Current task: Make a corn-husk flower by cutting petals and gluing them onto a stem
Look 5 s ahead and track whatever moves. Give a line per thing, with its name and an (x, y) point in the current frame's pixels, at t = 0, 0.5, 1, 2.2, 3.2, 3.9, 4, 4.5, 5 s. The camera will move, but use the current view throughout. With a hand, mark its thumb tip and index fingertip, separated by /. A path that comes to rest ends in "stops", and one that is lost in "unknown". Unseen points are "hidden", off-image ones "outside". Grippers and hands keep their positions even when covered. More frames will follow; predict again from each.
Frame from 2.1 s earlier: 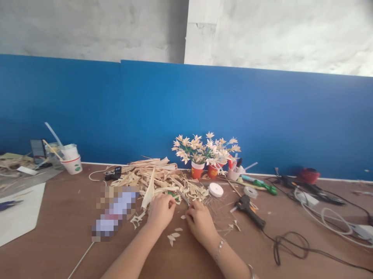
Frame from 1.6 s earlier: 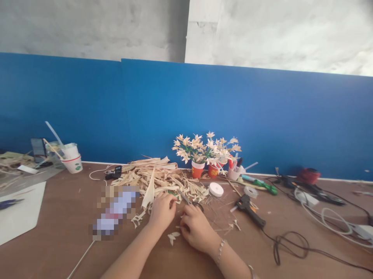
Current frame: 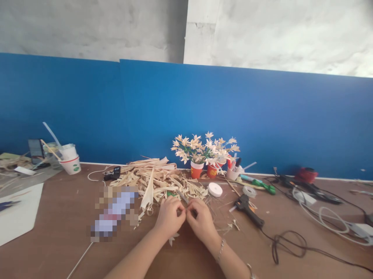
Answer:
small corn-husk petal: (186, 209) (185, 207) (178, 202) hidden hidden hidden hidden hidden hidden
small corn-husk petal: (176, 235) (176, 235) (176, 235) (186, 210) (187, 209) (186, 207) (186, 208) (173, 199) hidden
left hand: (182, 211)/(183, 215) (180, 208)/(182, 213) (175, 203)/(177, 207) (181, 212)/(189, 211) (183, 210)/(184, 216) (181, 207)/(182, 213) (182, 208)/(183, 213) (170, 196)/(171, 200) (172, 195)/(172, 201)
right hand: (190, 211)/(189, 216) (190, 208)/(188, 209) (190, 211)/(188, 216) (189, 210)/(190, 215) (191, 211)/(189, 216) (191, 207)/(189, 209) (190, 208)/(189, 212) (189, 216)/(185, 218) (177, 239)/(174, 242)

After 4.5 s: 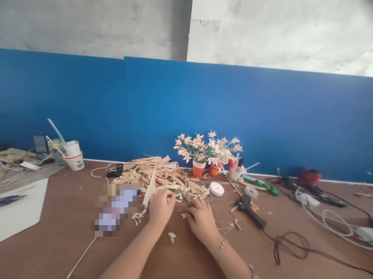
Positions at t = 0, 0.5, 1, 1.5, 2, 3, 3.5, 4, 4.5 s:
small corn-husk petal: (173, 235) (172, 237) (188, 211) (188, 209) (187, 203) (187, 210) (175, 198) hidden hidden
small corn-husk petal: (173, 240) (173, 240) (173, 240) (173, 240) (173, 240) (173, 240) (173, 240) (179, 218) (187, 208)
left hand: (172, 195)/(173, 199) (174, 194)/(174, 200) (183, 209)/(188, 212) (184, 209)/(185, 214) (182, 203)/(183, 209) (178, 207)/(180, 211) (172, 197)/(176, 197) (176, 199)/(180, 199) (183, 209)/(185, 213)
right hand: (191, 214)/(186, 216) (178, 236)/(175, 240) (193, 210)/(191, 213) (192, 210)/(192, 214) (194, 206)/(193, 207) (194, 209)/(192, 213) (183, 225)/(181, 223) (184, 219)/(182, 223) (191, 210)/(190, 214)

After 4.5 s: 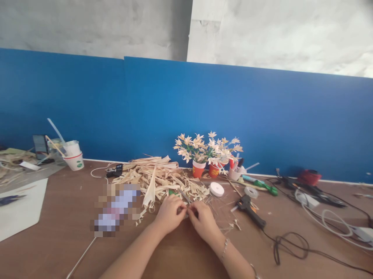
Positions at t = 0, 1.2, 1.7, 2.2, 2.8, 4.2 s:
thin flower stem with husk tip: hidden hidden hidden (188, 194) (185, 199) (184, 203)
left hand: (184, 209)/(185, 213) (180, 205)/(182, 210) (178, 212)/(182, 214) (172, 210)/(181, 208) (185, 203)/(185, 202) (184, 204)/(181, 204)
right hand: (191, 210)/(190, 214) (204, 203)/(201, 205) (201, 201)/(196, 202) (192, 196)/(188, 198) (189, 202)/(186, 202) (187, 203)/(186, 207)

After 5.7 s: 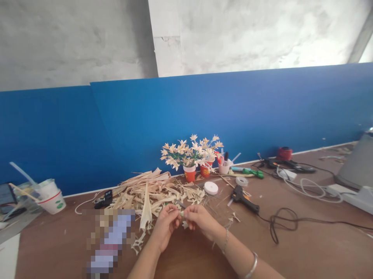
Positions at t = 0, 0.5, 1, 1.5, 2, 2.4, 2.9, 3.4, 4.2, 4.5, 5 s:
left hand: (179, 211)/(178, 211) (182, 211)/(181, 215) (179, 208)/(176, 213) (174, 204)/(173, 209) (182, 217)/(188, 207) (179, 214)/(184, 213) (178, 214)/(180, 216) (181, 215)/(181, 217) (179, 207)/(181, 210) (181, 209)/(182, 204) (184, 212)/(184, 203)
right hand: (183, 215)/(184, 218) (182, 213)/(184, 217) (184, 214)/(182, 209) (186, 209)/(186, 217) (185, 211)/(185, 219) (187, 209)/(186, 216) (188, 209)/(186, 215) (188, 206)/(187, 212) (181, 216)/(184, 224) (183, 209)/(181, 207) (184, 209)/(185, 214)

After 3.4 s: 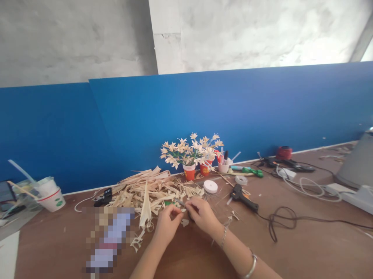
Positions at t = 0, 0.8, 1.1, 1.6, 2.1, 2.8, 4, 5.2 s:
black hot glue gun: (241, 197) (241, 197) (241, 197) (241, 197) (241, 197) (241, 197) (239, 196) (198, 209)
left hand: (180, 214)/(180, 215) (178, 205)/(180, 209) (180, 207)/(182, 202) (184, 210)/(184, 202) (186, 210)/(186, 217) (189, 212)/(188, 216) (183, 210)/(184, 213) (179, 209)/(180, 212)
right hand: (188, 205)/(186, 211) (180, 214)/(183, 222) (182, 207)/(180, 206) (183, 208)/(184, 213) (184, 206)/(186, 210) (184, 205)/(190, 211) (245, 201)/(242, 193) (197, 214)/(199, 215)

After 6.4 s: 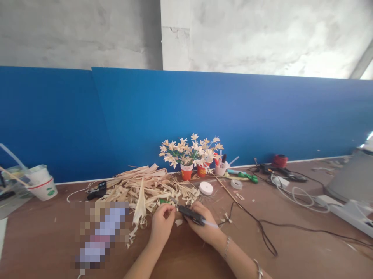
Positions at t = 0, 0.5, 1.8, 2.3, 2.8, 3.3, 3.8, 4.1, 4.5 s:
black hot glue gun: (191, 215) (191, 215) (227, 198) (237, 205) stops
left hand: (174, 209)/(176, 212) (174, 209)/(176, 212) (175, 207)/(175, 209) (172, 205)/(172, 206) (170, 204)/(170, 205) (171, 204)/(171, 206) (173, 206)/(173, 208) stops
right hand: (188, 217)/(189, 219) (189, 217)/(189, 220) (227, 205)/(228, 198) (204, 206)/(202, 209) (181, 208)/(179, 210) (179, 201)/(176, 198) (177, 204)/(175, 206) stops

